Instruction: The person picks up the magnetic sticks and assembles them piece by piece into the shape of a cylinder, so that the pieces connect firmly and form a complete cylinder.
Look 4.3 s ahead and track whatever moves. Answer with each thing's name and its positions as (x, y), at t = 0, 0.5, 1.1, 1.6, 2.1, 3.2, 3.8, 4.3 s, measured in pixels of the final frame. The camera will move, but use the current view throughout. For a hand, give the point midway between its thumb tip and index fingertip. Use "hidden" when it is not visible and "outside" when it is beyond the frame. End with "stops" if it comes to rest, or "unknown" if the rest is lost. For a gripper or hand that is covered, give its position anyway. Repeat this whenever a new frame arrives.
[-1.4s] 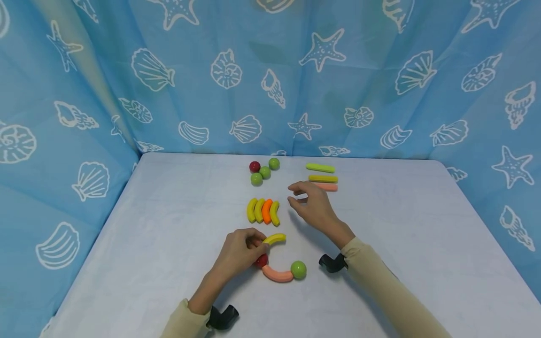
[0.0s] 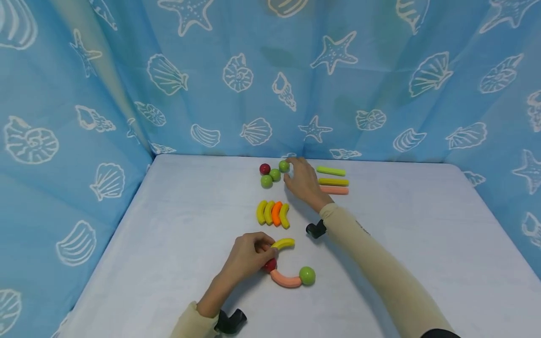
green magnetic ball: (284, 166) (284, 165) (282, 165) (285, 169) (294, 172) (309, 201) (314, 215) (315, 224)
right hand: (289, 168) (285, 164) (283, 168) (284, 170) (293, 173) (308, 202) (313, 216) (313, 225)

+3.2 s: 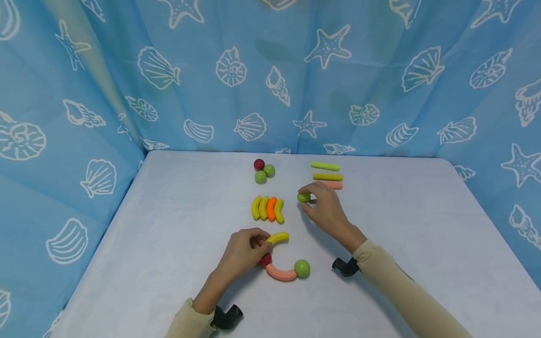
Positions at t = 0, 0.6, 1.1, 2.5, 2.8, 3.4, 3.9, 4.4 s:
green magnetic ball: (303, 196) (308, 210) (309, 219) (294, 235) stops
right hand: (303, 198) (307, 211) (308, 220) (295, 235) (300, 236) (303, 264) (301, 272) (300, 275)

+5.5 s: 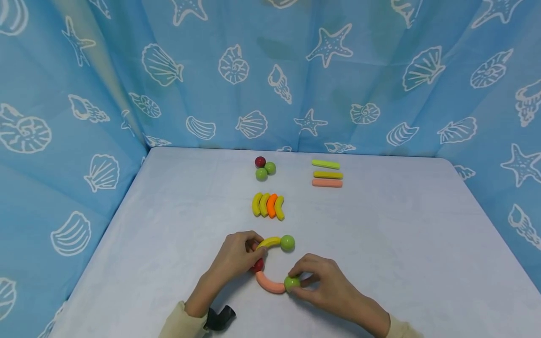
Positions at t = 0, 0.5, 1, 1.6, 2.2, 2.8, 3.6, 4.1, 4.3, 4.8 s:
green magnetic ball: (292, 284) (291, 284) (295, 277) (302, 254) (296, 246) (296, 246) (290, 239) stops
green magnetic ball: (287, 243) (287, 243) (283, 239) (265, 247) (262, 261) (262, 260) (275, 274) (284, 273) stops
red magnetic ball: (257, 266) (257, 266) (258, 267) (280, 286) (296, 286) (295, 287) (315, 270) (319, 263) stops
pink curved magnetic stick: (268, 285) (267, 285) (272, 283) (300, 277) (306, 266) (306, 262) (309, 249) (309, 242) stops
yellow curved magnetic stick: (268, 243) (267, 243) (264, 242) (262, 267) (275, 286) (272, 284) (296, 284) (306, 279) stops
left hand: (269, 243) (268, 243) (265, 244) (271, 254) (271, 249) (273, 255) (283, 269) (271, 237) (256, 212) (260, 197)
right hand: (292, 279) (297, 262) (295, 275) (307, 250) (308, 244) (296, 290) (316, 271) (320, 261) stops

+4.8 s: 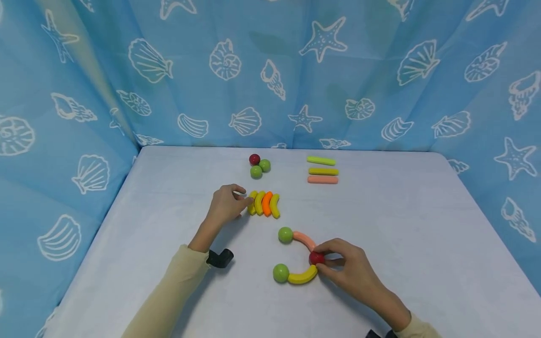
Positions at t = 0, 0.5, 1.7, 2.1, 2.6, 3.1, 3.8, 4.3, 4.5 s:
yellow curved magnetic stick: (251, 202) (249, 203) (243, 218) (255, 232) (264, 245) (271, 249) stops
left hand: (255, 196) (255, 197) (253, 213) (263, 226) (271, 239) (277, 242) stops

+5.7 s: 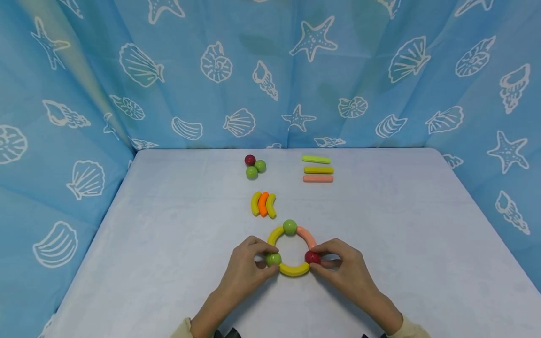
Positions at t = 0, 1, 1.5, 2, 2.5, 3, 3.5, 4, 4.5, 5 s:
right hand: (313, 256) (313, 258) (314, 258) (320, 249) (327, 231) (328, 213) (328, 197) (327, 186) (322, 180) (317, 176)

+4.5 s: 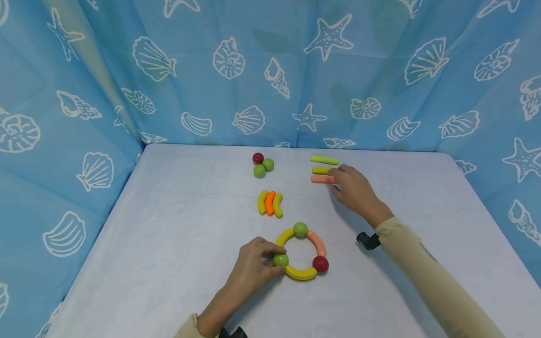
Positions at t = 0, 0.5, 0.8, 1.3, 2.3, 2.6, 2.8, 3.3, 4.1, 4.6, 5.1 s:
pink straight magnetic stick: (325, 179) (324, 179) (323, 179) (323, 180) (323, 180) (323, 182) (323, 183) (323, 188) (315, 197) (311, 200) (305, 206)
right hand: (331, 181) (326, 177) (324, 177) (323, 178) (323, 180) (323, 183) (323, 184) (322, 188) (315, 197) (312, 199) (306, 205)

